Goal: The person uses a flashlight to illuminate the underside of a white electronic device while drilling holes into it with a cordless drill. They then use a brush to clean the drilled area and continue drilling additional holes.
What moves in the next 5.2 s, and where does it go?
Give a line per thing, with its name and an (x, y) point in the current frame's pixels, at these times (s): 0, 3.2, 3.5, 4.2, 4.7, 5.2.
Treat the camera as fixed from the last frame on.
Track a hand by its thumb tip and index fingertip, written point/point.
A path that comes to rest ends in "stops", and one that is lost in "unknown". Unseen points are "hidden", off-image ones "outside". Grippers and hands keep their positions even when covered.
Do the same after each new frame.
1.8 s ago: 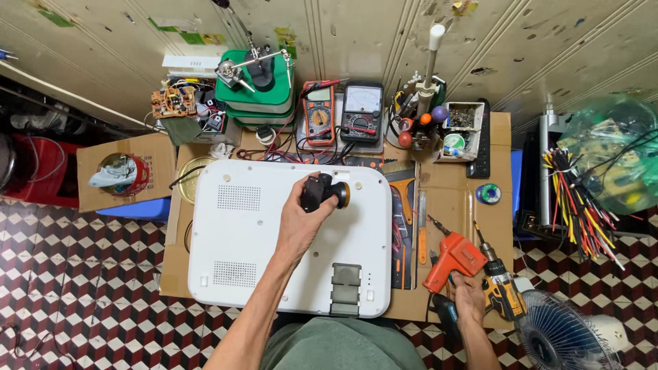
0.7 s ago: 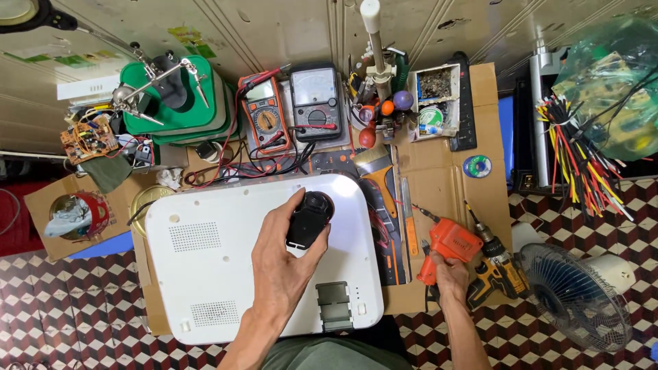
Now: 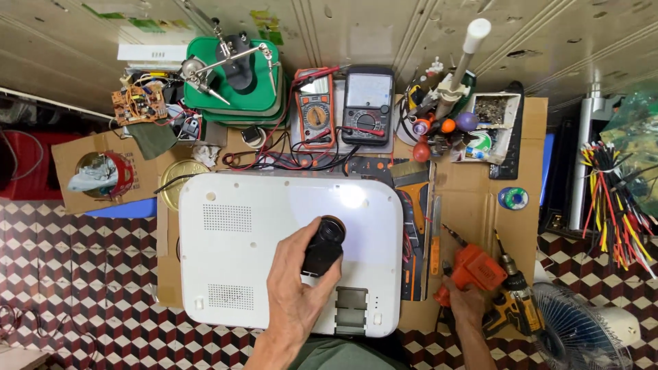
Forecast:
black flashlight: (323, 246) (58, 249) (72, 301) outside outside (259, 357)
yellow and black cordless drill: (517, 302) (517, 302) (517, 302) (479, 289) (481, 297) outside
left hand: (338, 262)/(317, 221) (80, 246)/(40, 234) (94, 300)/(65, 284) outside/(148, 360) outside/(234, 363) (273, 367)/(255, 336)
right hand: (444, 278)/(459, 282) (440, 261)/(448, 251) (462, 270)/(474, 267) (479, 297)/(481, 296) (453, 301)/(457, 302) outside

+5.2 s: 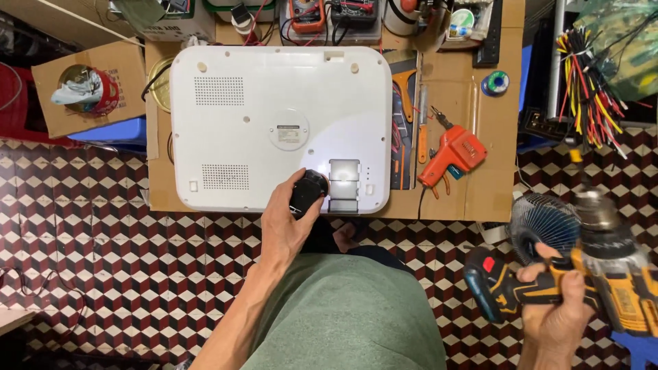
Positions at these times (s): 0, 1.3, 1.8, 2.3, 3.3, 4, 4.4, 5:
black flashlight: (307, 192) (341, 230) (328, 247) (326, 263) (322, 253) (278, 236) (290, 234) (290, 232)
yellow and black cordless drill: (601, 275) (425, 237) (412, 228) (406, 216) (417, 214) (410, 216) (409, 219) (411, 222)
left hand: (322, 202)/(303, 171) (353, 241)/(337, 209) (340, 258)/(325, 226) (336, 274)/(323, 243) (333, 262)/(317, 232) (291, 240)/(270, 215) (305, 241)/(283, 214) (305, 239)/(283, 213)
right hand: (571, 271)/(565, 250) (411, 255)/(419, 242) (400, 247)/(416, 240) (395, 238)/(409, 229) (399, 236)/(409, 225) (394, 238)/(409, 231) stops

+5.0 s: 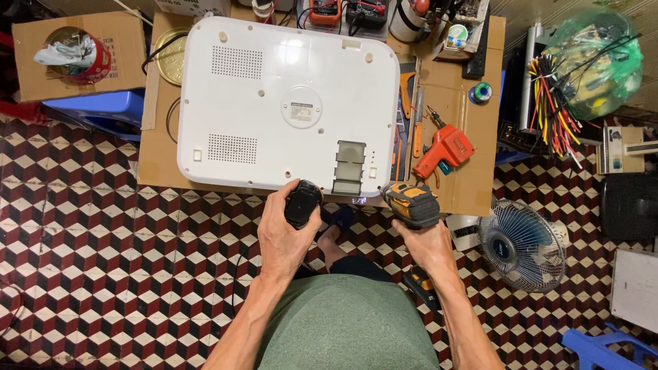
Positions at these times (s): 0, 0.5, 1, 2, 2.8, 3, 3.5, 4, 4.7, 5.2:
black flashlight: (302, 202) (295, 202) (288, 209) (241, 210) (256, 197) (251, 195) (241, 195) (232, 196) (202, 198) (215, 208)
yellow and black cordless drill: (412, 205) (435, 229) (378, 225) (352, 199) (351, 204) (351, 204) (357, 203) (354, 204) (362, 218) (311, 213)
left hand: (317, 210)/(296, 182) (311, 207)/(287, 180) (303, 215)/(277, 190) (254, 218)/(234, 191) (269, 202)/(250, 177) (266, 201)/(245, 175) (254, 199)/(232, 177) (245, 197)/(225, 179) (214, 197)/(196, 185) (228, 211)/(207, 185)
right hand: (395, 224)/(408, 213) (412, 249)/(418, 237) (368, 247)/(374, 247) (341, 223)/(355, 223) (340, 224)/(353, 224) (341, 224)/(355, 224) (343, 224)/(354, 219) (340, 224)/(353, 224) (336, 240)/(343, 229) (296, 236)/(306, 236)

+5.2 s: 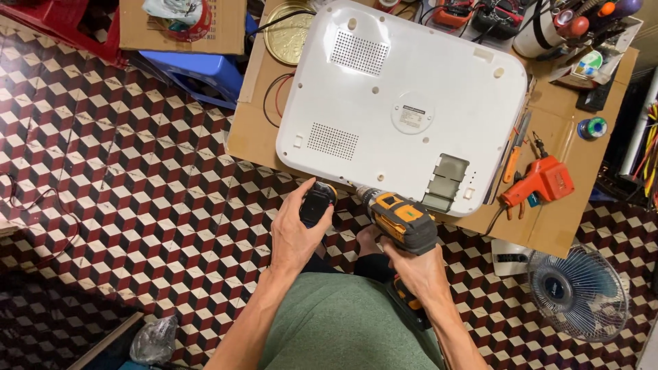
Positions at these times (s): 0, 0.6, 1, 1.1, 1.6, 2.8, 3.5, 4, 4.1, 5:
black flashlight: (317, 203) (307, 200) (301, 196) (302, 196) (302, 197) (309, 196) (309, 191) (312, 196) (311, 195) (292, 188)
yellow and black cordless drill: (402, 221) (366, 197) (363, 191) (361, 191) (363, 188) (389, 190) (379, 196) (372, 189) (369, 189) (383, 182)
left hand: (330, 209)/(311, 179) (322, 206)/(302, 177) (315, 203)/(295, 174) (315, 202)/(295, 174) (315, 203)/(297, 175) (320, 205)/(304, 174) (321, 198)/(303, 165) (324, 204)/(309, 168) (323, 203)/(307, 169) (303, 195)/(287, 165)
right hand: (385, 242)/(391, 242) (360, 219)/(367, 211) (358, 212)/(368, 203) (358, 216)/(370, 195) (357, 206)/(370, 188) (371, 212)/(383, 205) (363, 215)/(371, 215) (356, 209)/(368, 208) (353, 207)/(365, 208) (373, 208)/(383, 191)

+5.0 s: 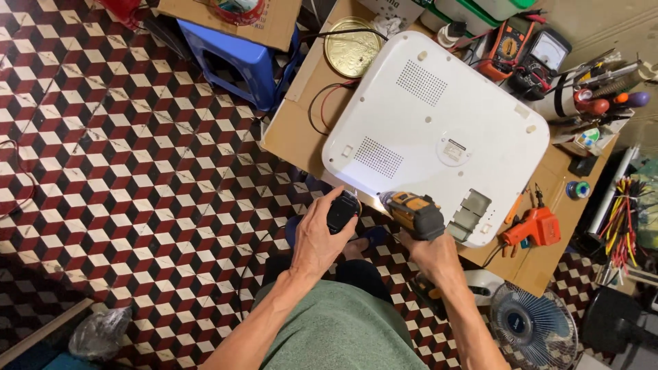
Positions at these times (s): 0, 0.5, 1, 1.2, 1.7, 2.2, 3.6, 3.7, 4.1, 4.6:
black flashlight: (343, 211) (341, 211) (345, 213) (352, 205) (360, 195) (363, 173) (373, 182) stops
yellow and black cordless drill: (414, 215) (408, 214) (400, 224) (393, 230) (387, 238) (388, 241) (375, 262) (379, 270) (387, 269) (377, 259)
left hand: (355, 220)/(341, 188) (353, 222)/(338, 191) (360, 220)/(341, 192) (363, 213)/(345, 184) (370, 204)/(362, 172) (369, 185)/(370, 153) (374, 195)/(388, 167) (374, 197)/(391, 169) stops
right hand: (403, 238)/(411, 223) (400, 235)/(408, 231) (394, 239)/(400, 238) (388, 244)/(400, 225) (381, 252)/(398, 226) (369, 250)/(375, 251) (355, 266)/(359, 267) (358, 270)/(357, 272) (366, 266)/(365, 268) (357, 261)/(355, 266)

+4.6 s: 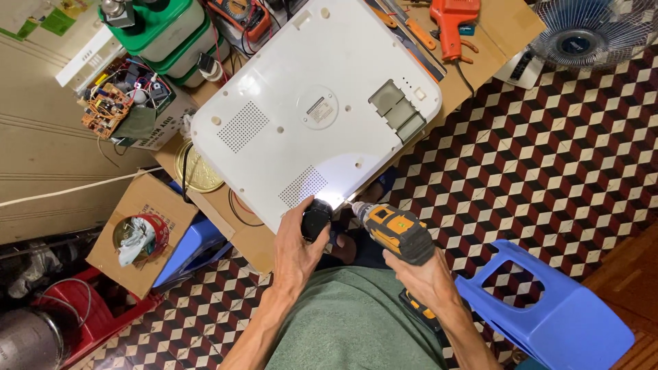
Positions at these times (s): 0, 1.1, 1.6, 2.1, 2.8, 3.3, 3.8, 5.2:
black flashlight: (316, 219) (310, 222) (317, 220) (314, 213) (315, 210) (314, 199) (316, 197) (313, 149)
yellow and black cordless drill: (397, 232) (363, 222) (368, 230) (368, 224) (362, 223) (359, 229) (359, 230) (408, 123)
left hand: (327, 227)/(310, 197) (323, 228)/(302, 200) (329, 226)/(309, 199) (326, 218)/(304, 193) (328, 215)/(307, 190) (327, 205)/(306, 180) (329, 203)/(308, 177) (326, 151)/(299, 133)
right hand: (388, 256)/(393, 257) (368, 244)/(370, 208) (373, 253)/(373, 207) (370, 247)/(373, 210) (369, 246)/(368, 209) (366, 249)/(368, 210) (366, 250)/(370, 212) (400, 146)/(406, 148)

